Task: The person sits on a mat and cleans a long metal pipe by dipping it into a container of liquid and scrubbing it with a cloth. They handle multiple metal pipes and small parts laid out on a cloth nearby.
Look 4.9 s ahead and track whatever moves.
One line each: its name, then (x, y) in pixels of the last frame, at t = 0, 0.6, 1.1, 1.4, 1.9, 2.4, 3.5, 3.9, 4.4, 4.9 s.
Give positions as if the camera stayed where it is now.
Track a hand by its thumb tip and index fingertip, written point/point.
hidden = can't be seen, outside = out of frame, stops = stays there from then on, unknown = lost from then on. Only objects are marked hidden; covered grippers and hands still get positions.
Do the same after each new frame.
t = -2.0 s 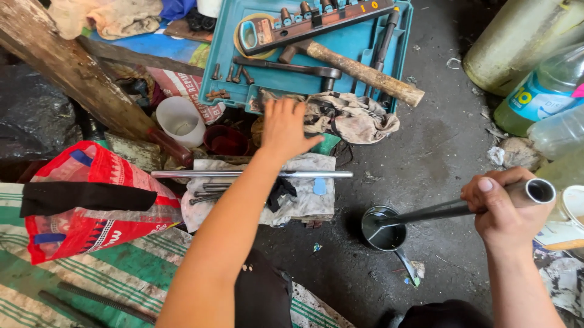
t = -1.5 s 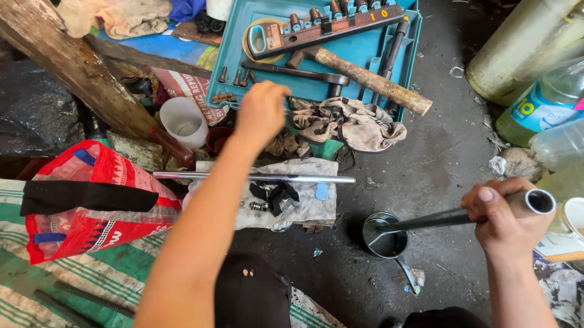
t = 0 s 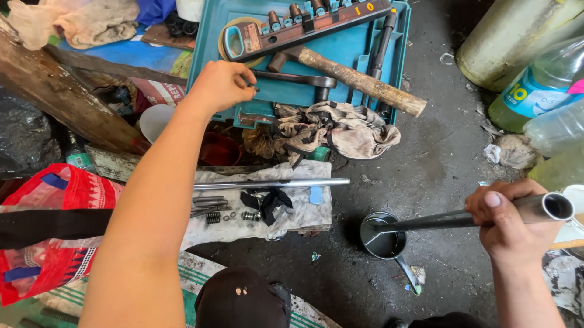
dirty beige rag: (339, 129) (339, 129) (295, 115) (300, 121) (295, 119) (291, 121) (388, 131) (404, 169) (290, 89) (280, 117)
long hollow steel pipe: (465, 219) (466, 218) (471, 222) (471, 222) (475, 223) (484, 225) (485, 227) (484, 227) (481, 225) (488, 226)
small dark bolt: (251, 86) (262, 93) stops
left hand: (255, 91)/(254, 86) (314, 152)/(298, 120) (235, 86)/(250, 80) (277, 128)/(245, 129) (268, 112)/(256, 115) (295, 112)/(255, 103) (376, 130)/(379, 117) (390, 176)/(415, 158) (270, 91)/(280, 71) (274, 112)/(268, 113)
right hand: (491, 195)/(501, 209) (492, 192)/(498, 205) (499, 194)/(506, 207) (493, 196)/(501, 211) (495, 197)/(505, 212) (508, 200)/(515, 216) (502, 202)/(512, 216) (502, 202)/(511, 217) (502, 198)/(511, 214) (515, 199)/(522, 216)

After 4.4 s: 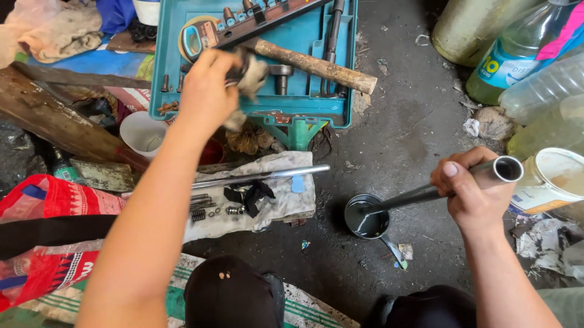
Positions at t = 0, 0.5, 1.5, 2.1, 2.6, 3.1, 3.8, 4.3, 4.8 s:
dirty beige rag: (245, 80) (243, 109) (325, 120) (338, 154) (256, 109) (277, 113) (316, 117) (333, 153) (246, 84)
left hand: (229, 85)/(237, 65) (238, 105)/(236, 108) (337, 115)/(346, 102) (331, 153)/(334, 140) (266, 113)/(264, 107) (283, 115)/(288, 113) (330, 119)/(338, 123) (342, 164)/(348, 172) (222, 63)/(235, 46)
right hand: (448, 163)/(459, 177) (460, 163)/(470, 178) (455, 161)/(466, 176) (451, 161)/(461, 175) (456, 158)/(467, 172) (448, 159)/(460, 171) stops

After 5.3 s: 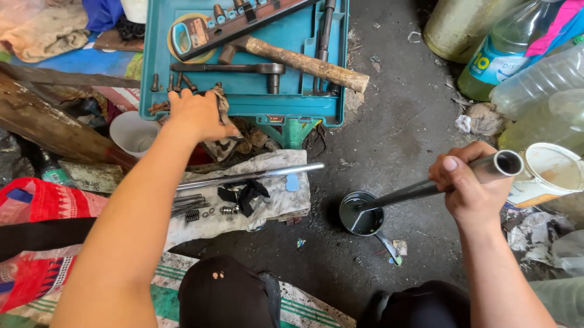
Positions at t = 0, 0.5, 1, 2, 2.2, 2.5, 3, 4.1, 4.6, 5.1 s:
dirty beige rag: (219, 120) (213, 121) (253, 110) (281, 106) (292, 108) (299, 109) (330, 124) (310, 110) (305, 91) (195, 88)
long hollow steel pipe: (431, 187) (423, 184) (426, 184) (429, 183) (425, 184) (430, 185) (426, 184) (420, 182) stops
left hand: (242, 131)/(210, 105) (205, 110)/(206, 98) (271, 103)/(261, 102) (285, 107)/(285, 110) (320, 105)/(302, 118) (329, 119)/(330, 117) (343, 131)/(338, 130) (343, 116)/(336, 118) (304, 64)/(304, 61) (194, 69)/(174, 61)
right hand: (448, 158)/(459, 172) (435, 153)/(448, 166) (437, 156)/(449, 169) (441, 154)/(452, 166) (434, 157)/(446, 167) (442, 157)/(455, 171) (433, 155)/(442, 168) (431, 154)/(442, 165) (424, 155)/(437, 165) (425, 152)/(436, 162)

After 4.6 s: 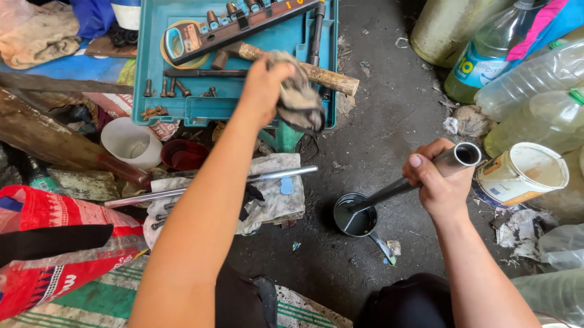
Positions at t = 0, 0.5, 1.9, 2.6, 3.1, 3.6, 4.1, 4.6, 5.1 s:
dirty beige rag: (297, 96) (189, 94) (228, 95) (285, 113) (331, 116) (320, 115) (327, 117) (324, 190) (244, 114)
left hand: (295, 70)/(295, 67) (187, 75)/(168, 68) (230, 79)/(224, 75) (276, 118)/(288, 107) (327, 123)/(332, 115) (327, 118)/(334, 105) (328, 113)/(330, 109) (322, 190)/(331, 180) (241, 103)/(234, 85)
right hand: (413, 156)/(425, 166) (413, 154)/(424, 163) (412, 154)/(422, 162) (407, 147)/(415, 160) (415, 147)/(421, 160) (407, 149)/(414, 160) (401, 148)/(408, 160) (401, 148)/(408, 160) (409, 145)/(419, 155)

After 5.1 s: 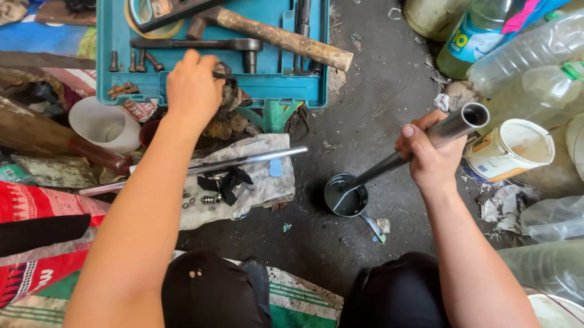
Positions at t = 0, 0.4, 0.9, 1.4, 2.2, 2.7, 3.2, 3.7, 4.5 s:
dirty beige rag: (226, 93) (224, 88) (216, 104) stops
long hollow steel pipe: (403, 157) (422, 159) (453, 163) (468, 170) (463, 201) (463, 181) (468, 173) (468, 161) (458, 161)
small blue soap piece: (276, 168) (276, 168) (276, 168) (276, 168) (276, 168) (276, 168) (279, 166) (325, 176) (347, 198)
left hand: (222, 80)/(214, 60) (250, 95)/(215, 73) (341, 197)/(337, 196) (340, 219)/(336, 213) (354, 204)/(347, 212) (329, 201)/(336, 194) (283, 171)/(269, 166) (306, 186)/(319, 182) (350, 208)/(345, 201)
right hand: (406, 126)/(415, 137) (432, 122)/(439, 136) (485, 124)/(489, 141) (534, 143)/(522, 173) (495, 226)/(525, 206) (514, 144)/(516, 155) (499, 137)/(510, 147) (512, 125)/(520, 134) (506, 138)/(509, 149)

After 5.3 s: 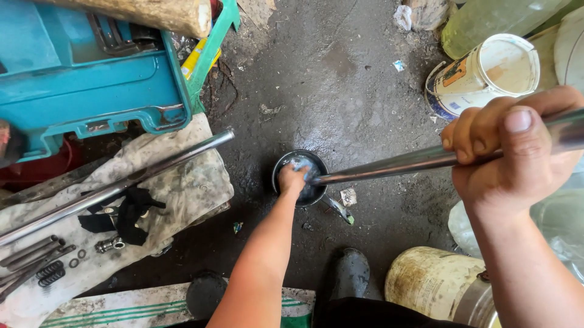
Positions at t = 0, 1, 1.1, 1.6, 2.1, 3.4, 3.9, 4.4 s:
long hollow steel pipe: (438, 158) (431, 155) (433, 154) (419, 148) (224, 69) (230, 65) stops
left hand: (309, 165)/(300, 166) (305, 179)/(302, 161) (302, 177)/(302, 159) (296, 170)/(296, 168) (292, 167)/(299, 170) (298, 171)/(305, 168) (280, 150)/(288, 153) (277, 150)/(284, 154)
right hand: (520, 112)/(524, 123) (509, 108)/(515, 123) (508, 109)/(516, 123) (448, 99)/(461, 112) (211, 95)/(231, 89) (300, 176)/(298, 180) (274, 175)/(273, 177) (265, 180)/(266, 182)

